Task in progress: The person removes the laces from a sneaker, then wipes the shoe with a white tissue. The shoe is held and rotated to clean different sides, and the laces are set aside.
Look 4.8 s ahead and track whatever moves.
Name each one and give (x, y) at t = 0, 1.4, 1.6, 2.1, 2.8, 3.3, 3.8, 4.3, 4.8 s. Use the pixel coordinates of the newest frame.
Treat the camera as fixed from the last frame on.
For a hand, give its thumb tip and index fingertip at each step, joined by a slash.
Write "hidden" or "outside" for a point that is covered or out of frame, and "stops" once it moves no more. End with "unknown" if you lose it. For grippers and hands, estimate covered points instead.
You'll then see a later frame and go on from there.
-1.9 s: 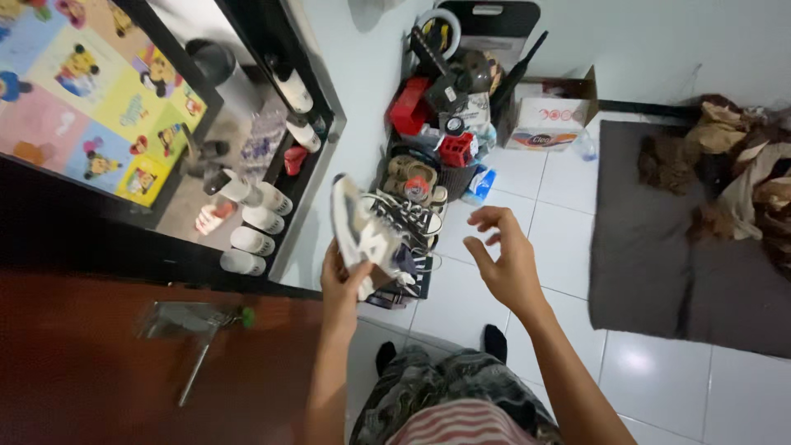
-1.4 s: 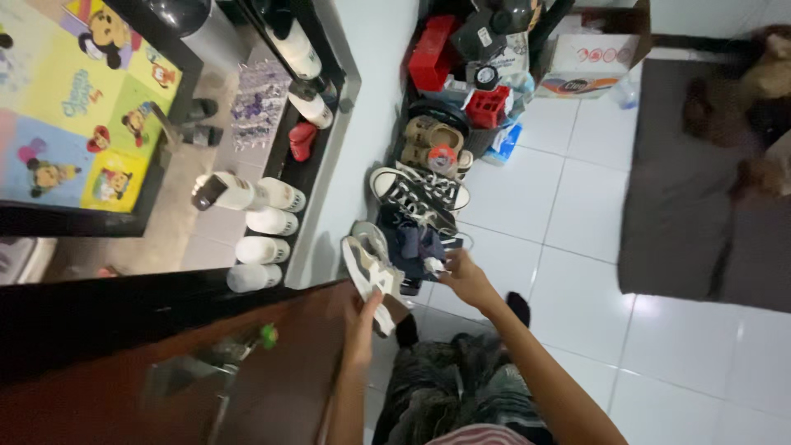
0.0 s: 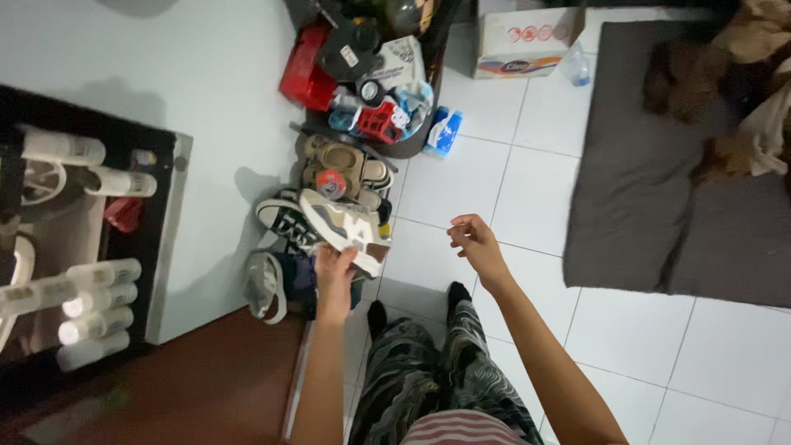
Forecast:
beige, white and brown sneaker: (345, 231) (401, 276) (390, 278) (403, 269) (445, 226) (499, 230) (525, 238) (531, 273) (546, 273)
white tissue: (442, 131) (442, 131) (442, 131) (442, 131) (442, 131) (442, 131) (442, 131) (638, 126) outside
bundled white shoelace: hidden (454, 245) (455, 247) (452, 254) outside stops
left hand: (353, 251)/(344, 240) (389, 287)/(390, 273) (376, 288)/(382, 278) (389, 277)/(394, 270) (432, 232)/(441, 223) (503, 247)/(483, 226) (539, 276)/(510, 237) (544, 302)/(509, 270) (537, 299)/(524, 268)
right hand: (454, 233)/(454, 226) (459, 258)/(471, 252) (458, 259)/(468, 244) (445, 260)/(448, 251) (486, 221)/(499, 193) (541, 188)/(548, 162) (512, 175)/(504, 138) (573, 172)/(571, 145) (701, 254)/(707, 241)

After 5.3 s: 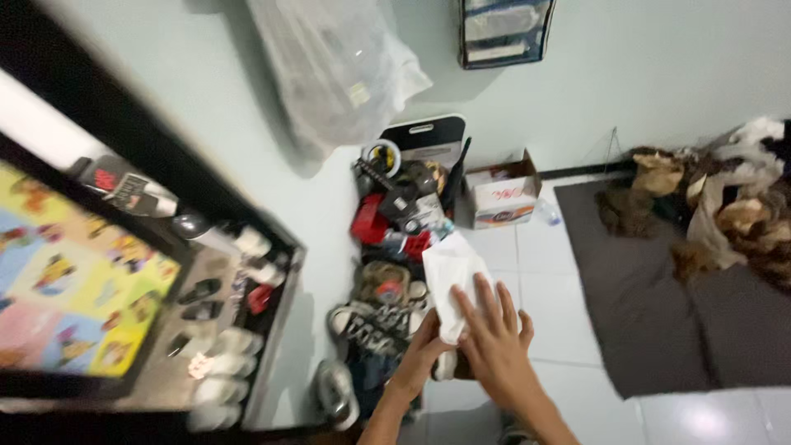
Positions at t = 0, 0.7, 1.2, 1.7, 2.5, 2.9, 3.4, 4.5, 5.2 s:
beige, white and brown sneaker: (447, 352) (473, 329) (470, 334) (415, 298) (452, 301) (408, 284) (410, 274) (402, 279) (418, 291)
white tissue: (455, 278) (472, 260) (458, 289) (477, 275) (482, 255) (420, 293) (419, 291) (440, 275) (444, 278)
left hand: (450, 334)/(446, 305) (461, 336)/(462, 306) (459, 333)/(464, 306) (396, 315)/(405, 294) (438, 325)/(433, 276) (387, 301)/(393, 264) (395, 291)/(388, 261) (385, 289)/(409, 273) (395, 299)/(435, 282)
right hand: (464, 333)/(455, 289) (506, 295)/(489, 258) (498, 303)/(473, 266) (509, 270)/(499, 259) (498, 277)/(501, 254) (436, 355)/(409, 301) (426, 343)/(404, 294) (455, 335)/(432, 301) (451, 342)/(456, 299)

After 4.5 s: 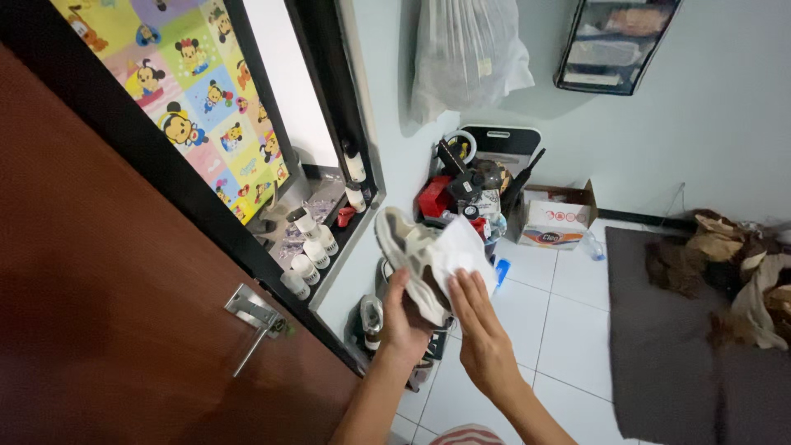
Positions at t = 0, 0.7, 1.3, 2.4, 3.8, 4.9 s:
beige, white and brown sneaker: (417, 263) (434, 274) (421, 268) (435, 292) (410, 274) (381, 295)
white tissue: (462, 255) (467, 257) (456, 273) (530, 206) (492, 236) (480, 287)
left hand: (400, 271)/(422, 259) (411, 280)/(450, 266) (397, 282)/(431, 277) (411, 281)/(424, 274) (378, 260)/(392, 253) (333, 281)/(362, 268)
right hand: (470, 317)/(452, 280) (467, 323)/(475, 280) (456, 341)/(462, 288) (530, 260)/(530, 214) (539, 284)/(521, 264) (501, 311)/(490, 277)

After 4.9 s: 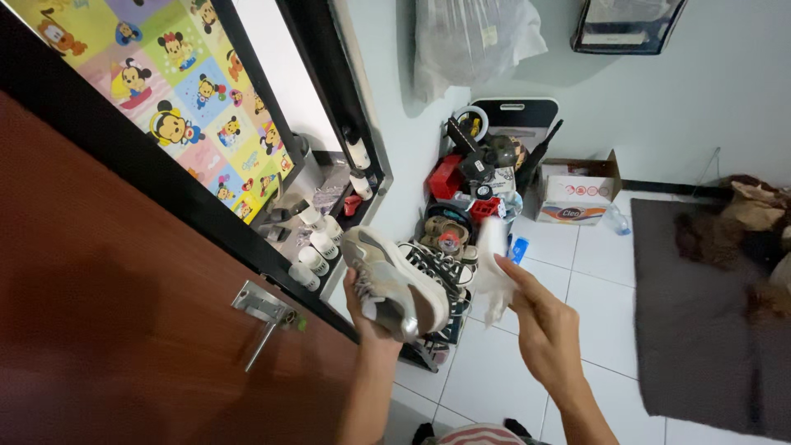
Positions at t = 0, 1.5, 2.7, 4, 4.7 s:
beige, white and brown sneaker: (394, 283) (418, 284) (421, 291) (474, 320) (461, 310)
white tissue: (493, 269) (452, 262) (464, 321) (557, 272) (476, 294)
left hand: (345, 272)/(373, 257) (388, 289)/(412, 266) (383, 274)/(422, 268) (460, 311)/(448, 268) (494, 332)/(458, 270)
right hand: (517, 294)/(504, 259) (474, 308)/(462, 274) (483, 328)/(465, 300) (570, 272)/(582, 264) (505, 322)/(477, 291)

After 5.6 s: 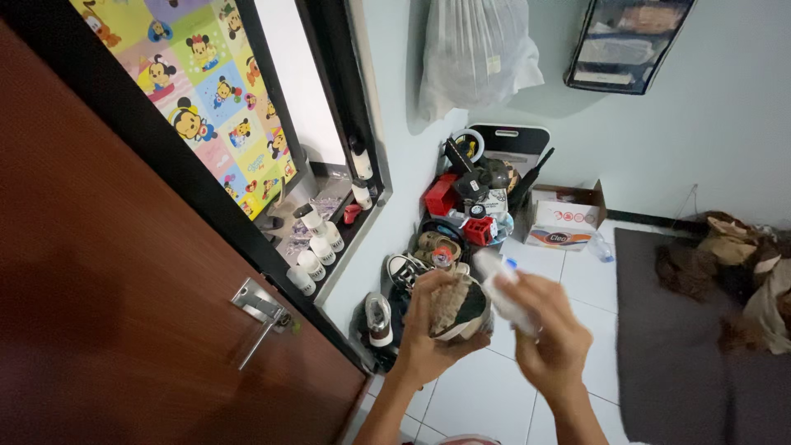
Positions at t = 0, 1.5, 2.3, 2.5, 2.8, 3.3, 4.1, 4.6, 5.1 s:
beige, white and brown sneaker: (459, 307) (449, 289) (430, 295) (438, 306) (436, 315) (427, 298) (421, 297) (428, 314) (433, 321)
white tissue: (503, 290) (416, 293) (515, 300) (485, 296) (474, 299) (522, 290) (503, 288) (490, 304) (522, 282)
left hand: (489, 339)/(449, 276) (397, 296)/(433, 284) (370, 273)/(402, 259) (376, 281)/(416, 270) (412, 302)/(439, 293) (393, 282)/(423, 274) (390, 274)/(429, 277) (399, 291)/(449, 297) (411, 296)/(464, 305)
right hand: (516, 311)/(505, 282) (438, 324)/(424, 297) (528, 316)/(525, 297) (498, 316)/(494, 292) (492, 321)/(484, 298) (530, 303)/(530, 278) (517, 309)/(511, 288) (504, 316)/(497, 291) (539, 288)/(534, 268)

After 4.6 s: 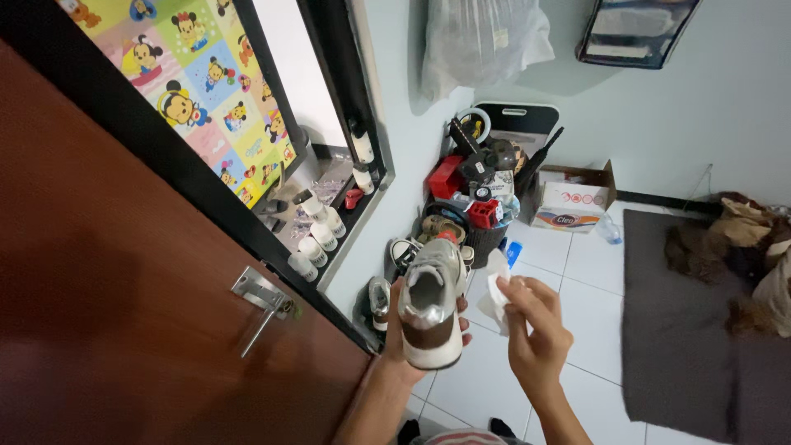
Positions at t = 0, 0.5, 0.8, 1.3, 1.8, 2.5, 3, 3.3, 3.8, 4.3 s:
beige, white and brown sneaker: (433, 303) (438, 310) (457, 311) (424, 293) (411, 280) (408, 271) (413, 273) (413, 268) (438, 263) (466, 294)
white tissue: (496, 293) (530, 270) (488, 260) (456, 288) (479, 281) (448, 299) (458, 291) (459, 297) (487, 318) (496, 308)
left hand: (402, 279)/(453, 286) (414, 285)/(469, 293) (420, 287)/(474, 290) (386, 269)/(430, 260) (371, 258)/(413, 247) (370, 263)/(409, 247) (373, 273)/(413, 249) (374, 276)/(401, 254) (427, 276)/(403, 253) (475, 297)/(438, 258)
right hand: (510, 305)/(503, 280) (547, 277)/(543, 256) (493, 285)/(497, 259) (471, 325)/(459, 301) (507, 305)/(489, 284) (461, 338)/(448, 308) (463, 327)/(457, 298) (459, 333)/(454, 303) (508, 310)/(497, 303) (515, 303)/(508, 295)

